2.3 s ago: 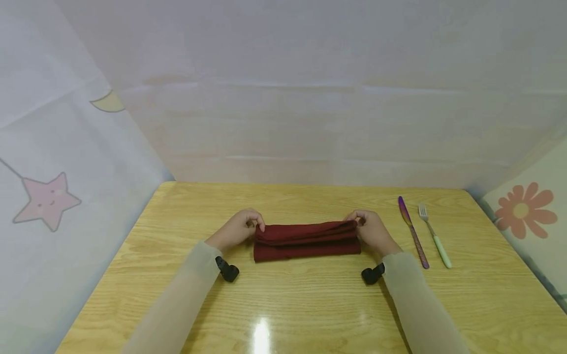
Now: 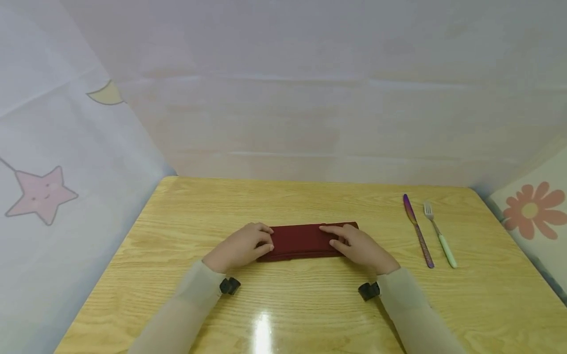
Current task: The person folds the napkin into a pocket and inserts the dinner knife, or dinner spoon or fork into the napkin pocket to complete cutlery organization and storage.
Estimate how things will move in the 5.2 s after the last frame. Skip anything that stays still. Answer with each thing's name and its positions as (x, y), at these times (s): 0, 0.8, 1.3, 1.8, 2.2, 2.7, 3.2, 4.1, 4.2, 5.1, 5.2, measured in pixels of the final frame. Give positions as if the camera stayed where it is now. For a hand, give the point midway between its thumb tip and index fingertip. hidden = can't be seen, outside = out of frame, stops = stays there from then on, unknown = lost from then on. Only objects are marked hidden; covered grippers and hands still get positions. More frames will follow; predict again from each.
left hand: (266, 250) (258, 241) (258, 239) (260, 230) (263, 224) (257, 234) (256, 240) stops
right hand: (318, 236) (307, 228) (282, 235) (271, 236) (269, 237) (273, 229) (269, 232) (271, 240) (272, 241) (267, 248) (267, 247)

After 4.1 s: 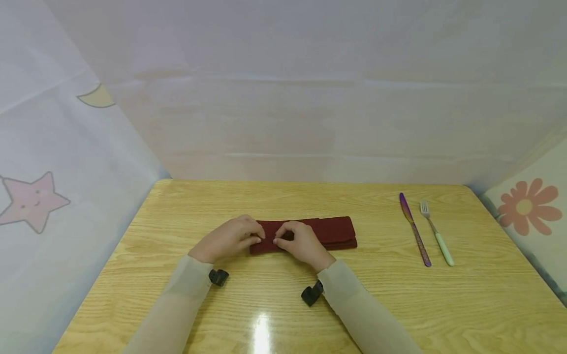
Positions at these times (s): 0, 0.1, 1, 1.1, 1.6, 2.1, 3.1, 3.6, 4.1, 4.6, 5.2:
left hand: (255, 241) (254, 242) (254, 245) (255, 243) (247, 238) (253, 248) (250, 249) (251, 253) (250, 241) (253, 223) (248, 229)
right hand: (267, 242) (269, 243) (264, 249) (264, 249) (267, 250) (268, 249) (332, 244) (332, 248) (332, 247) (340, 224) (339, 220)

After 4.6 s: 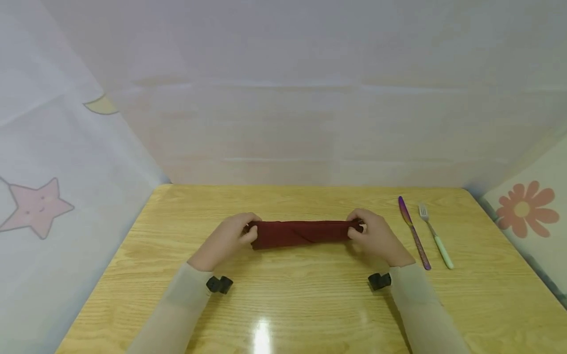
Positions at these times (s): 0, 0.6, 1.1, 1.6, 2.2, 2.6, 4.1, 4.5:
dark red cloth napkin: (304, 233) (303, 243) (302, 244) (301, 244) (298, 242) (292, 243) (292, 234) (292, 234)
left hand: (253, 227) (248, 233) (253, 240) (252, 238) (263, 245) (260, 249) (270, 251) (263, 234)
right hand: (340, 227) (338, 223) (338, 225) (338, 226) (323, 246) (314, 233) (302, 221) (308, 214)

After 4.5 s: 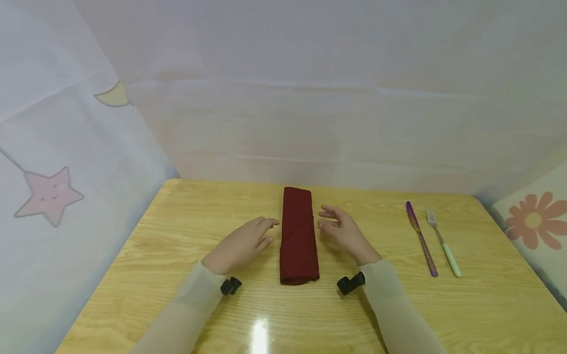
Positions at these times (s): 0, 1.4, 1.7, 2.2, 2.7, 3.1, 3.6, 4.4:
iridescent purple dinner knife: (421, 236) hidden (414, 235) (411, 232) (393, 223) (379, 212) (355, 208) (321, 190)
left hand: (270, 233) (283, 269) stops

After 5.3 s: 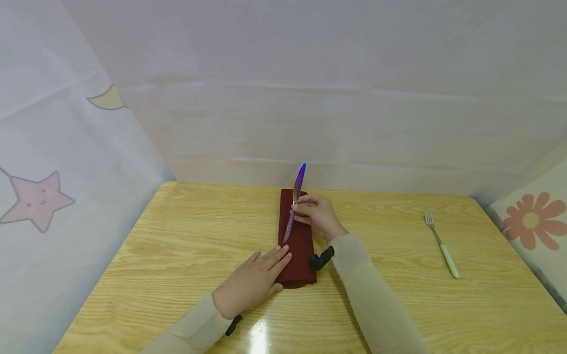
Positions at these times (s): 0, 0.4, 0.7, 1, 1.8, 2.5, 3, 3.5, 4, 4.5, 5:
iridescent purple dinner knife: (293, 206) (291, 215) (289, 221) (288, 229) (289, 234) (290, 239) (284, 236) stops
right hand: (288, 205) (284, 211) (281, 218) (279, 224) (281, 221) (283, 228) (279, 229) (279, 227) (277, 231) (292, 220) (349, 213)

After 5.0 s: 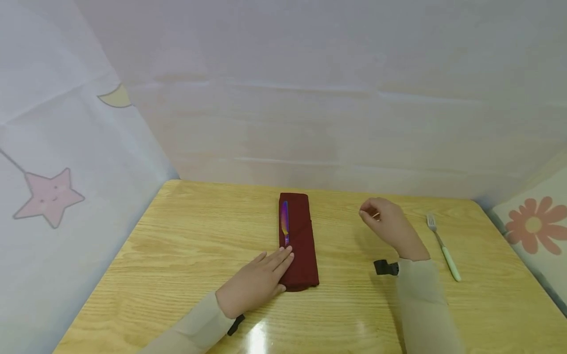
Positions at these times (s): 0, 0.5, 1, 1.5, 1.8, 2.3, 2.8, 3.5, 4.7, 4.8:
fork with pale green handle: (443, 246) (443, 246) (443, 246) (443, 246) (441, 245) (433, 242) (415, 223) (377, 212) (318, 198) (314, 197)
right hand: (353, 213) (411, 213) (441, 230) (437, 238) (433, 240) (425, 236) (406, 217) (369, 203) (312, 193) (308, 192)

